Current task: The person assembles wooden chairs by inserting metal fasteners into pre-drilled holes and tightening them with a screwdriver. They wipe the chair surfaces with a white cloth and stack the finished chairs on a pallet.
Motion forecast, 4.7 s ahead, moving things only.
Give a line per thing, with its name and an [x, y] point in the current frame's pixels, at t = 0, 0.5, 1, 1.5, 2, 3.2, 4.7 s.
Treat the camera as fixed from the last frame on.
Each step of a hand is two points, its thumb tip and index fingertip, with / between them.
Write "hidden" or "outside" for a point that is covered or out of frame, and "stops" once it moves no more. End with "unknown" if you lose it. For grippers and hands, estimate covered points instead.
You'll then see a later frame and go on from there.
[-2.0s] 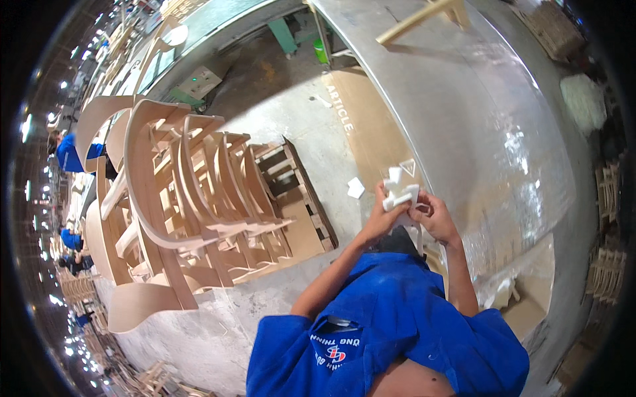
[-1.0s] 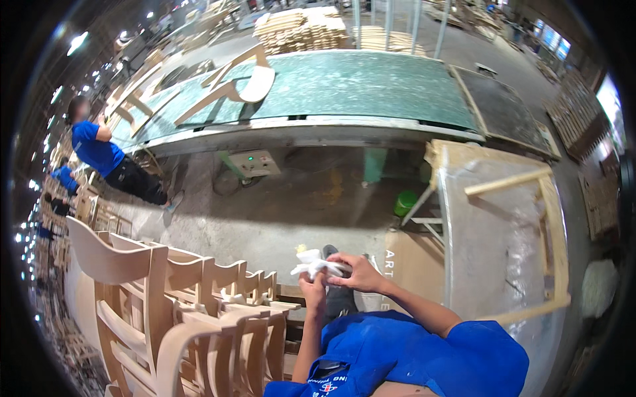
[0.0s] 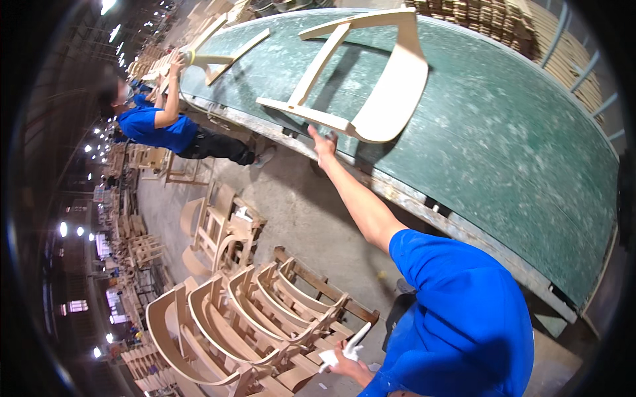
bunch of white foam strips: [341, 353] [331, 298] [350, 239] [385, 158] [461, 203] outside hidden
wooden chair back frame with curved backrest: [318, 65] [343, 54] [441, 89] [462, 100] [475, 230] outside outside
left hand: [336, 346]/[328, 346] [335, 285]/[339, 292] [361, 229]/[361, 238] [377, 135]/[382, 132] [467, 175]/[474, 179] outside unknown
right hand: [308, 125]/[331, 128] [365, 93]/[370, 97] [507, 139]/[502, 139] [461, 184]/[462, 186] [446, 336]/[452, 328] outside outside

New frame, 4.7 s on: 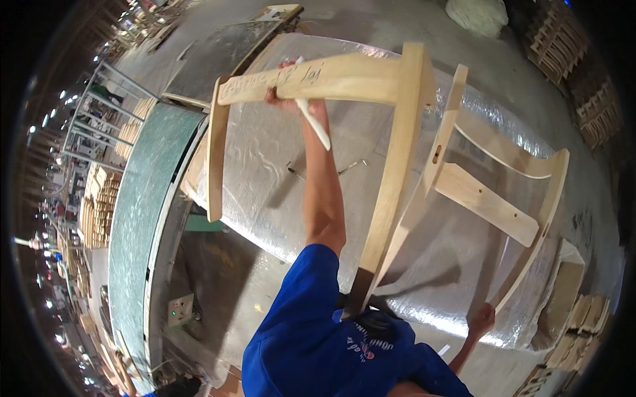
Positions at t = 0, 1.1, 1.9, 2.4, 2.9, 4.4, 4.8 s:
bunch of white foam strips: [310, 117] [582, 267] [430, 126] [423, 117] [431, 120] [342, 195] [448, 261]
wooden chair back frame with curved backrest: [486, 203] [466, 203] stops
wooden chair front frame with handwriting: [316, 79] [556, 160] [431, 62] [462, 70] [472, 76] [581, 169] [541, 117]
metal hex key tool: hidden hidden hidden hidden hidden [344, 221] [454, 290]
hex key tool with taped shaft: hidden hidden hidden hidden hidden [355, 182] [471, 236]
left hand: [266, 95]/[279, 65] [605, 235]/[606, 214] [457, 126]/[439, 107] [455, 121]/[437, 100] [451, 118]/[443, 111] [345, 202]/[342, 197] [461, 268]/[460, 259]
right hand: [485, 307]/[489, 302] [591, 232]/[591, 227] [585, 213]/[585, 211] [580, 217]/[581, 213] [583, 217]/[588, 212] [581, 206]/[582, 207] [507, 255]/[507, 241]

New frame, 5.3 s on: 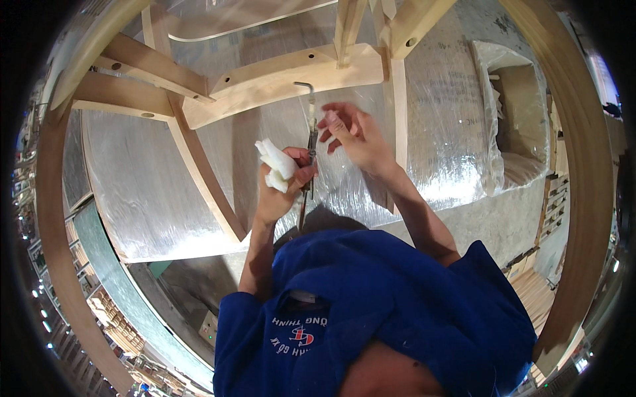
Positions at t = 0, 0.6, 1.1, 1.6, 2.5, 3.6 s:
bunch of white foam strips: [276, 164] [261, 154] [260, 82] [274, 40] [291, 46] [277, 31]
metal hex key tool: [303, 203] [380, 106] [450, 44] [440, 46] [435, 48] [434, 40]
hex key tool with taped shaft: [312, 124] [271, 141] [270, 63] [274, 19] [295, 26] [305, 32]
left hand: [310, 165]/[307, 161] [286, 137]/[281, 131] [280, 63]/[271, 57] [287, 38]/[286, 30] [297, 45]/[294, 30] [309, 27]/[299, 19]
right hand: [325, 123]/[317, 116] [391, 98]/[394, 87] [462, 51]/[471, 45] [420, 42]/[432, 39] [429, 48]/[434, 39] [424, 39]/[426, 35]

